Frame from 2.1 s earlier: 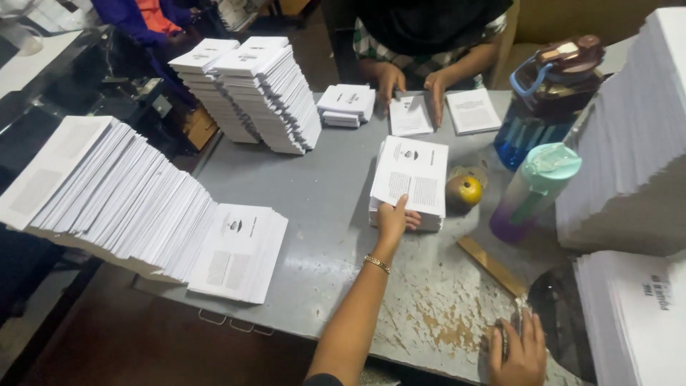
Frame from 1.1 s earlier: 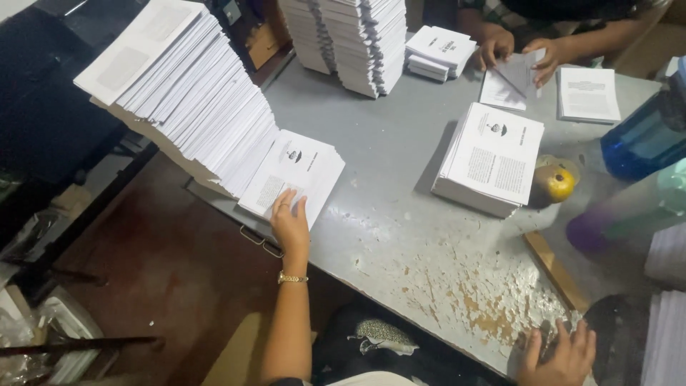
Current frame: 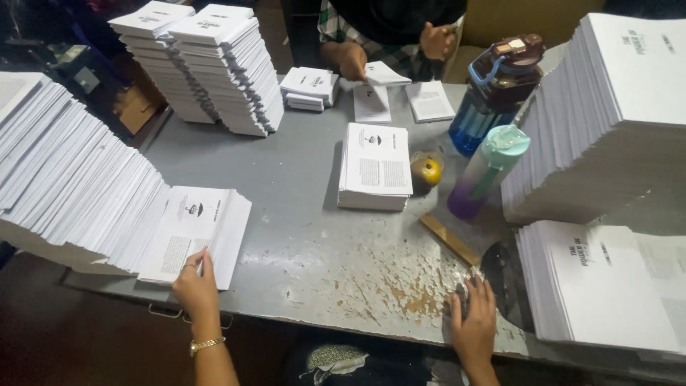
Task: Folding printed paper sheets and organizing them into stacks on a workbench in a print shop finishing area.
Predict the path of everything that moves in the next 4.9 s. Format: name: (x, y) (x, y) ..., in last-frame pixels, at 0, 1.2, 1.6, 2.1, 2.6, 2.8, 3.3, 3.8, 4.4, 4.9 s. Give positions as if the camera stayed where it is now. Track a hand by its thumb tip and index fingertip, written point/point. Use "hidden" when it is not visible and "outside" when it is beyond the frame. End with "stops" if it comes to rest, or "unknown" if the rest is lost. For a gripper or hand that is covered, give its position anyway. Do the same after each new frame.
folded printed sheets with umbrella illustration: (187, 234) (373, 298) (373, 298) (373, 294) (373, 283) (374, 285) (376, 285) (411, 277) (396, 278) (395, 287)
left hand: (207, 258)/(207, 255) (366, 269)/(346, 231) (363, 245)/(359, 218) (371, 246)/(353, 217) (363, 249)/(357, 233) (363, 250)/(358, 235) (363, 261)/(365, 247) (425, 297)/(423, 268) (427, 287)/(422, 255) (415, 281)/(421, 260)
right hand: (454, 298)/(465, 281) (432, 291)/(449, 260) (435, 274)/(445, 237) (371, 354)/(378, 300) (381, 340)/(393, 310) (381, 340)/(398, 314) (378, 345)/(405, 300) (437, 311)/(447, 301) (430, 310)/(436, 297) (415, 312)/(424, 293)

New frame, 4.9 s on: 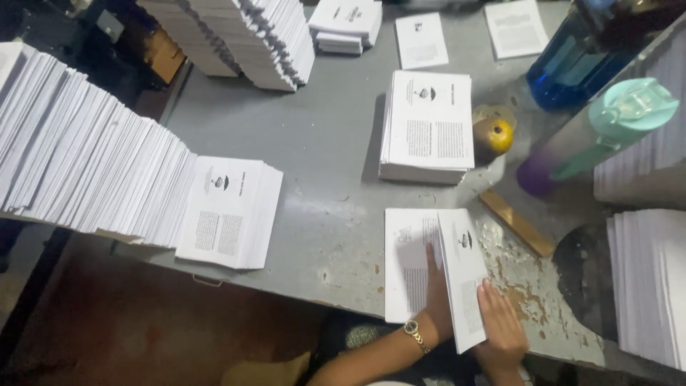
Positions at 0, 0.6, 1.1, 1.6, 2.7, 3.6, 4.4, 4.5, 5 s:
folded printed sheets with umbrella illustration: (445, 273) (443, 279) (441, 290) (425, 298) (431, 306) (420, 305) (446, 279) (446, 271) (427, 282)
left hand: (470, 271)/(478, 247) (437, 294)/(444, 286) (394, 314)/(393, 302) (392, 296)/(401, 289) (399, 303)/(399, 303) (382, 299)/(387, 302) (377, 296)/(365, 274) (386, 293)/(375, 265) (451, 307)/(441, 268)
right hand: (468, 307)/(481, 287) (478, 308)/(478, 291) (493, 321)/(494, 332) (474, 336)/(455, 308) (461, 318)/(465, 292) (457, 328)/(473, 291) (498, 321)/(496, 312) (496, 321)/(496, 314) (462, 320)/(471, 300)

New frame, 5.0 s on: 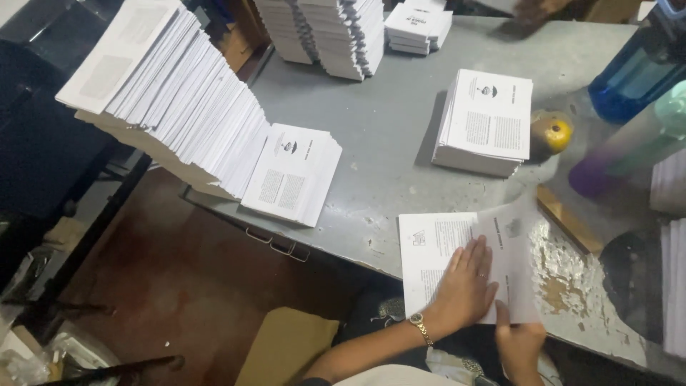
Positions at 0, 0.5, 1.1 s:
folded printed sheets with umbrella illustration: (472, 266) (453, 267) (453, 278)
left hand: (497, 284)/(490, 249) (461, 269)/(459, 254) (420, 282)/(416, 270)
right hand: (503, 307)/(514, 290) (483, 307)/(482, 284) (481, 309)/(492, 287)

